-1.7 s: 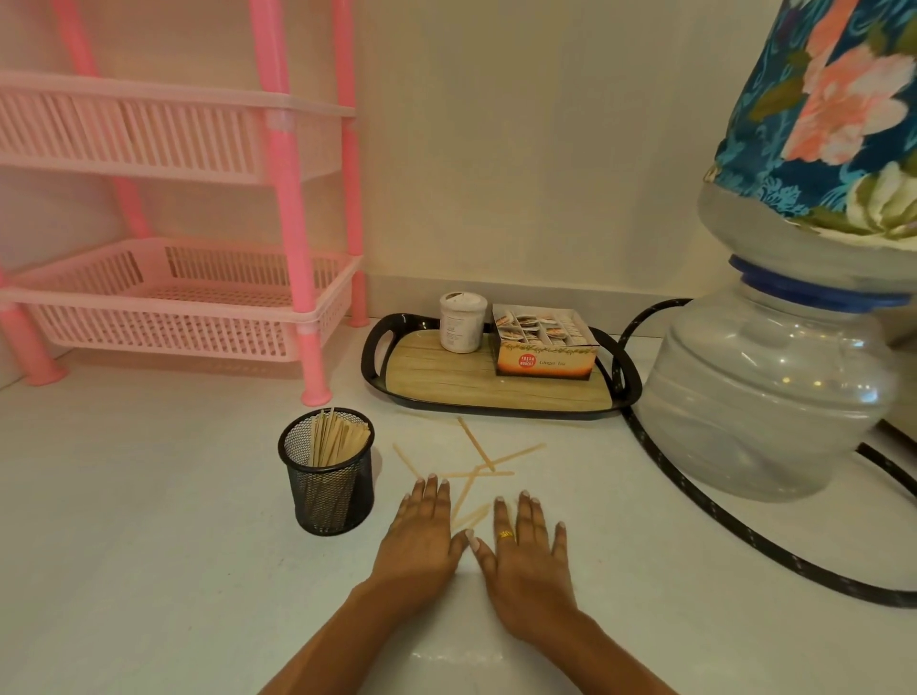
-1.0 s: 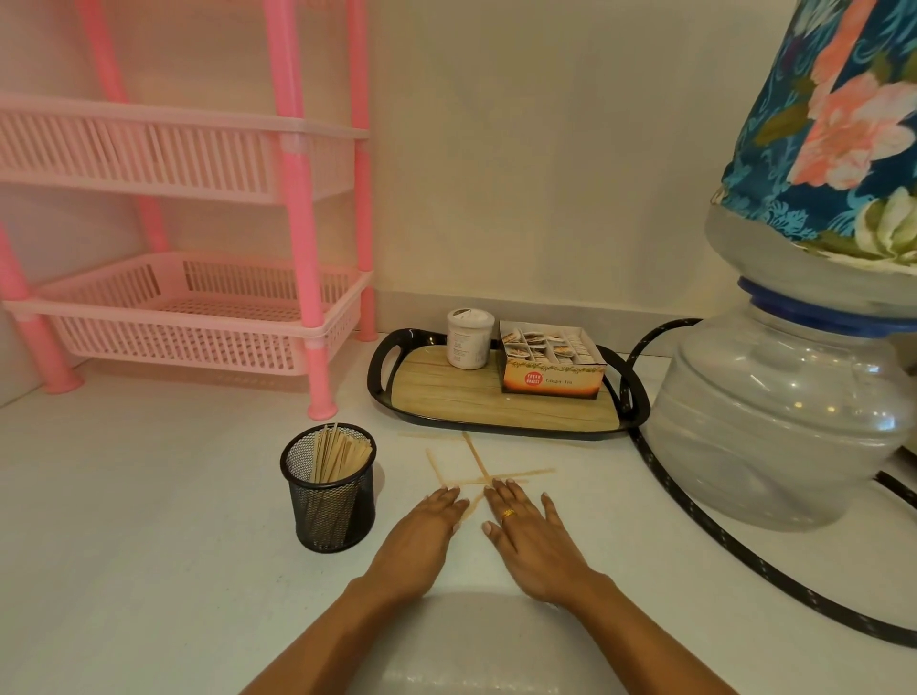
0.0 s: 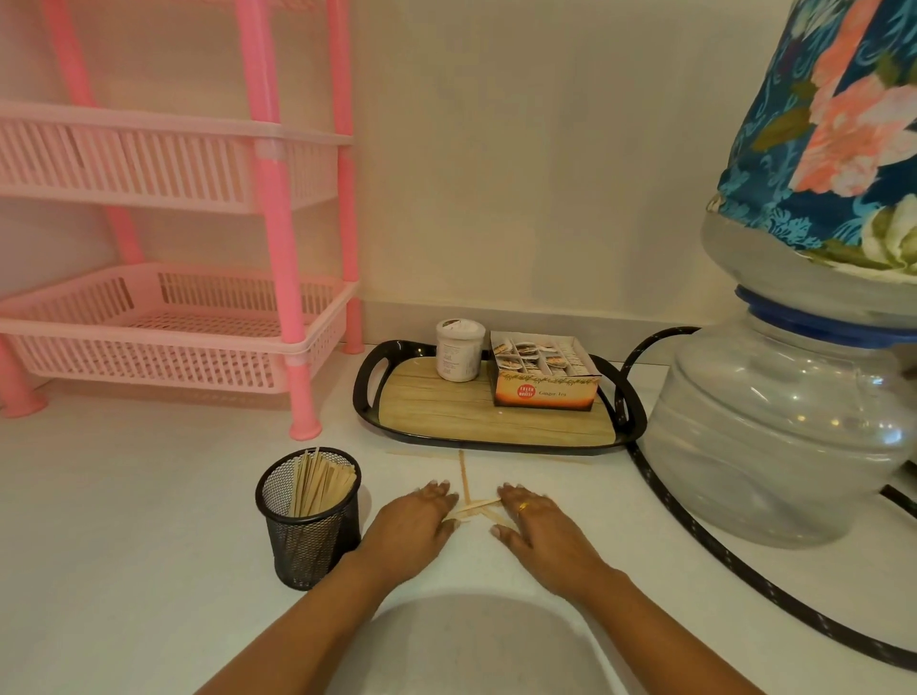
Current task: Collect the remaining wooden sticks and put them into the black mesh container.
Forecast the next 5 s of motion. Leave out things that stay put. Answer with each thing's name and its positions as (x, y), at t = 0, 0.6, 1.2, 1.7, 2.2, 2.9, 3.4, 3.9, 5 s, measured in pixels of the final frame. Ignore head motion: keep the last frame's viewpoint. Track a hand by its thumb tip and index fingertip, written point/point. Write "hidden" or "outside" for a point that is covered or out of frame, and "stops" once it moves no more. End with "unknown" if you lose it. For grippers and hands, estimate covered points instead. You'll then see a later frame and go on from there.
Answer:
bunch of wooden sticks: (490, 510) (487, 511) (496, 520) (536, 569) (459, 485) (340, 461) hidden hidden hidden
bunch of wooden sticks: (457, 512) (408, 520) (411, 528) (463, 499) (395, 406) (299, 446) hidden hidden hidden
bunch of wooden sticks: (464, 477) (464, 477) (464, 477) (464, 477) (464, 477) (464, 477) (464, 477) (469, 491) (511, 514)
left hand: (452, 513)/(459, 480) (438, 521)/(441, 507) (437, 527)/(438, 515) (446, 496)/(447, 504) (397, 406)/(401, 393) (300, 435)/(296, 424) (336, 420)/(328, 400) (468, 502)/(476, 489) (463, 541)/(465, 532)
right hand: (491, 521)/(495, 479) (504, 519)/(498, 512) (510, 540)/(511, 515) (510, 554)/(521, 548) (458, 458)/(460, 452) (344, 438)/(351, 425) (396, 461)/(392, 452) (482, 500)/(468, 490) (538, 514)/(524, 506)

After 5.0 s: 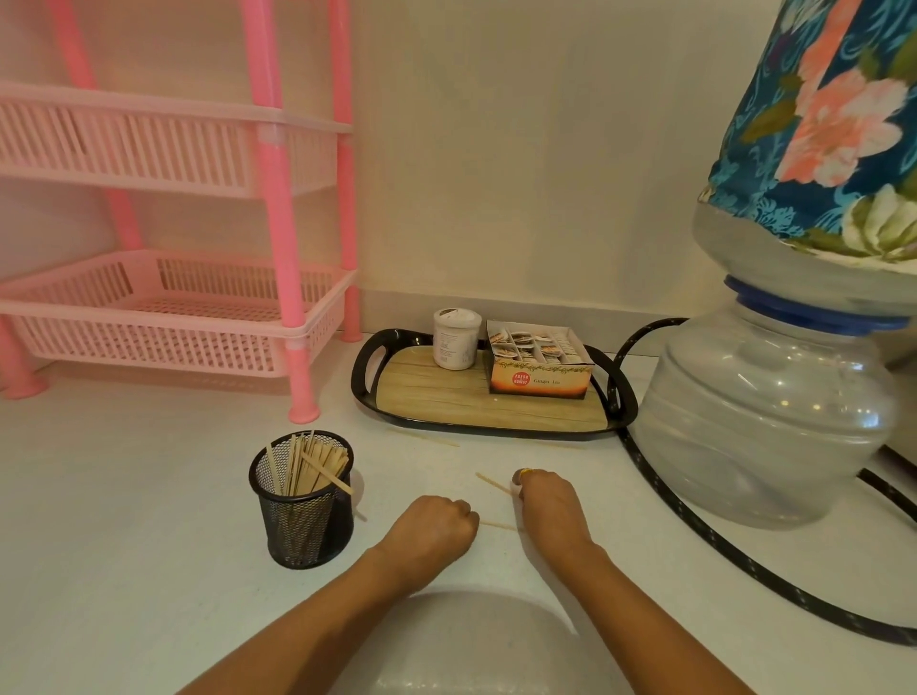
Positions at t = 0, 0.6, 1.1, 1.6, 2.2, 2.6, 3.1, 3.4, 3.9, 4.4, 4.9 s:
bunch of wooden sticks: (504, 490) (493, 510) (497, 488) (514, 473) (532, 458) (529, 453) (498, 471) (493, 487) (490, 496) (490, 484) (476, 468)
wooden stick: (427, 438) (427, 438) (427, 438) (430, 439) (434, 450) (440, 457) (458, 484) (471, 490) hidden hidden hidden
left hand: (458, 520)/(460, 511) (463, 505)/(464, 495) (438, 472)/(438, 437) (443, 466)/(427, 431) (443, 465)/(432, 436) (440, 462)/(438, 446) (447, 484)/(449, 459) (442, 486)/(443, 477) (439, 494)/(442, 479) (451, 495)/(448, 482) (473, 459)/(478, 462)
right hand: (531, 495)/(518, 487) (504, 508)/(506, 507) (519, 495)/(511, 478) (538, 462)/(550, 434) (541, 463)/(547, 443) (544, 458)/(543, 458) (525, 476)/(518, 467) (515, 488)/(514, 479) (511, 505)/(512, 496) (488, 500)/(498, 491) (474, 448)/(456, 462)

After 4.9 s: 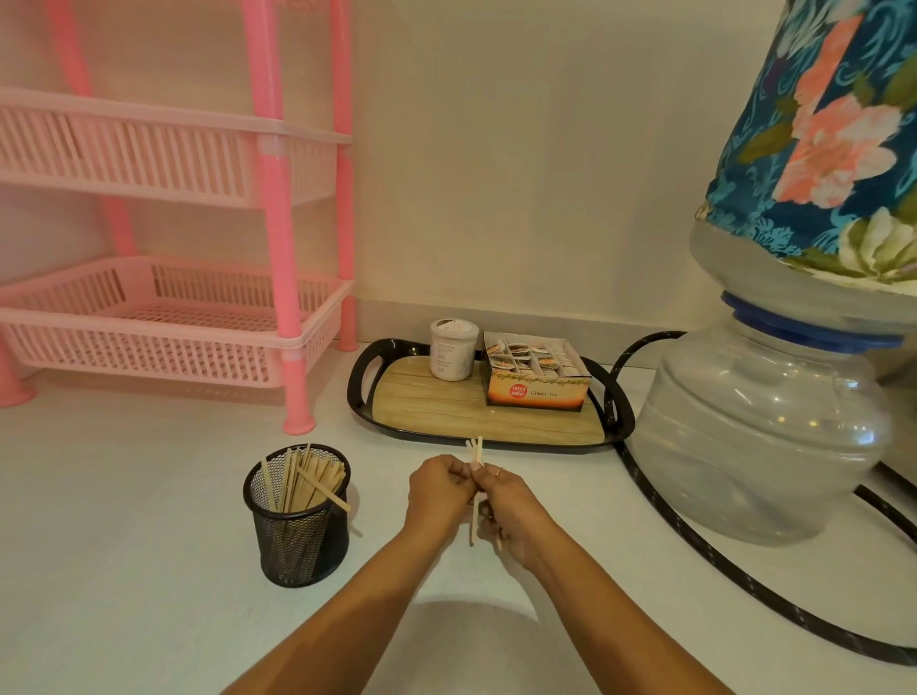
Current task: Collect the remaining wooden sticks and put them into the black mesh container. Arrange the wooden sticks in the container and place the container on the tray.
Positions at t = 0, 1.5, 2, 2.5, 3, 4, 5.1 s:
black mesh container: (298, 514) (347, 517) (451, 509) (488, 498) (487, 500) (494, 496) (534, 458)
left hand: (471, 474)/(476, 477) (340, 428)/(358, 440) (415, 407)/(451, 435) (492, 473)/(474, 439) (523, 527)/(480, 451) (516, 521)/(478, 449) (522, 537)/(473, 443)
right hand: (472, 462)/(453, 477) (364, 422)/(346, 428) (476, 476)/(486, 445) (552, 434)/(540, 424) (495, 445)/(490, 428) (460, 520)/(521, 439) (497, 454)/(562, 413)

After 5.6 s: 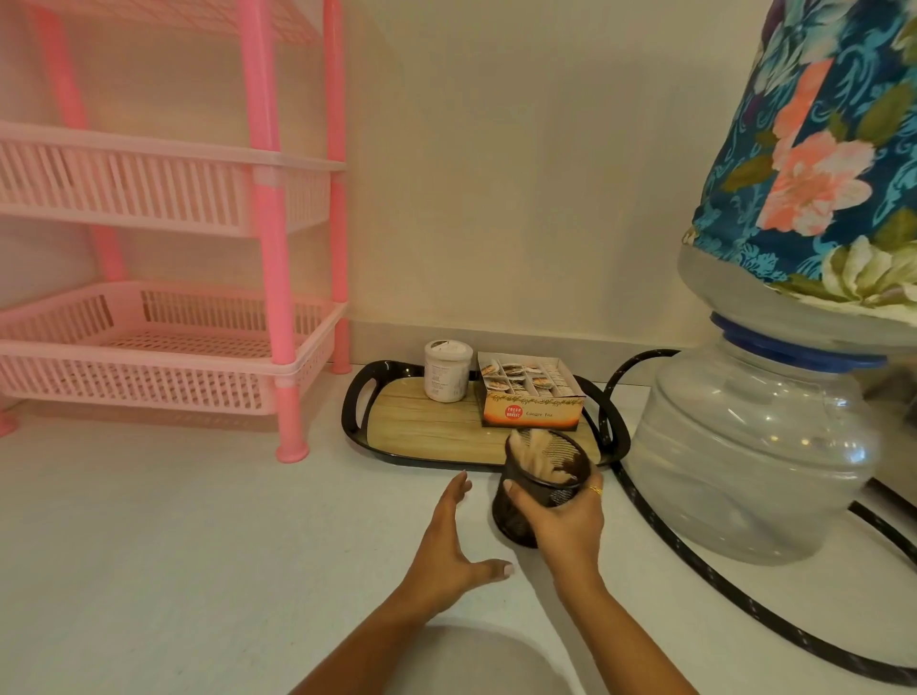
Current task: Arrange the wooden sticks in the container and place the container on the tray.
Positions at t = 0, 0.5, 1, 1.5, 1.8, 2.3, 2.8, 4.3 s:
black mesh container: (540, 486) (515, 497) (504, 499) (489, 506) (480, 505) stops
left hand: (521, 561)/(466, 467) (521, 565)/(469, 470) (521, 566)/(475, 473) (513, 562)/(473, 480) (515, 556)/(468, 480) (502, 528)/(468, 480) (494, 536)/(473, 498) (503, 551)/(459, 475)
right hand: (500, 487)/(563, 444) (484, 519)/(537, 454) (476, 519)/(529, 456) (460, 539)/(505, 466) (453, 520)/(513, 448) (436, 513)/(461, 453) (419, 491)/(466, 490) (443, 507)/(467, 513)

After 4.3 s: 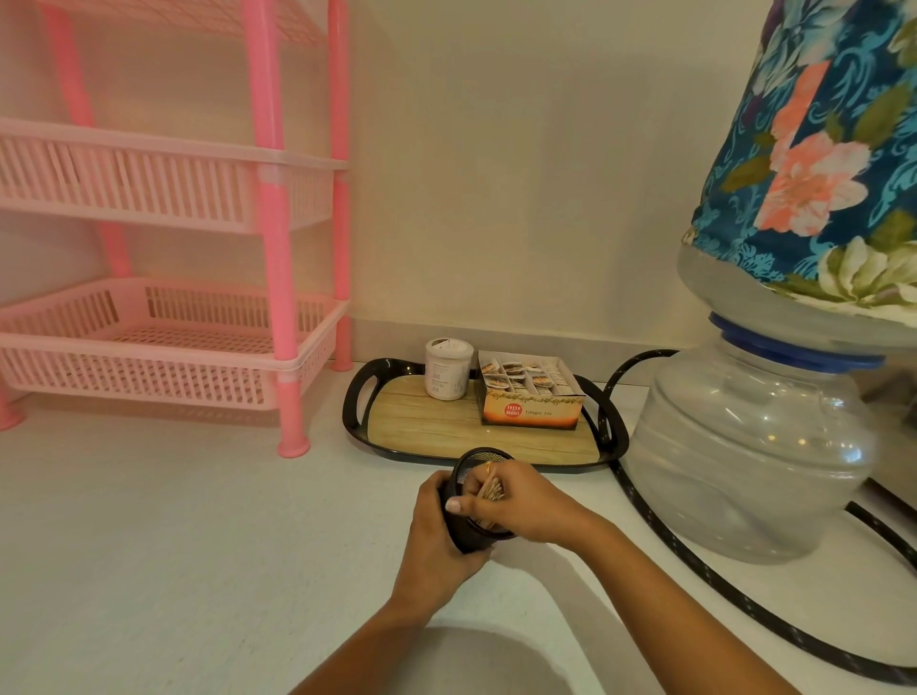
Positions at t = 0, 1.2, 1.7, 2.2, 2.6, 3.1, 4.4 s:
left hand: (500, 546)/(457, 470) (501, 550)/(463, 473) (505, 556)/(475, 475) (501, 549)/(453, 473) (500, 542)/(439, 468) (496, 534)/(447, 478) (478, 534)/(456, 479)
right hand: (441, 501)/(464, 507) (484, 522)/(502, 536) (493, 533)/(509, 540) (508, 434)/(492, 433) (470, 538)/(502, 507) (474, 521)/(506, 481) (468, 543)/(501, 486)

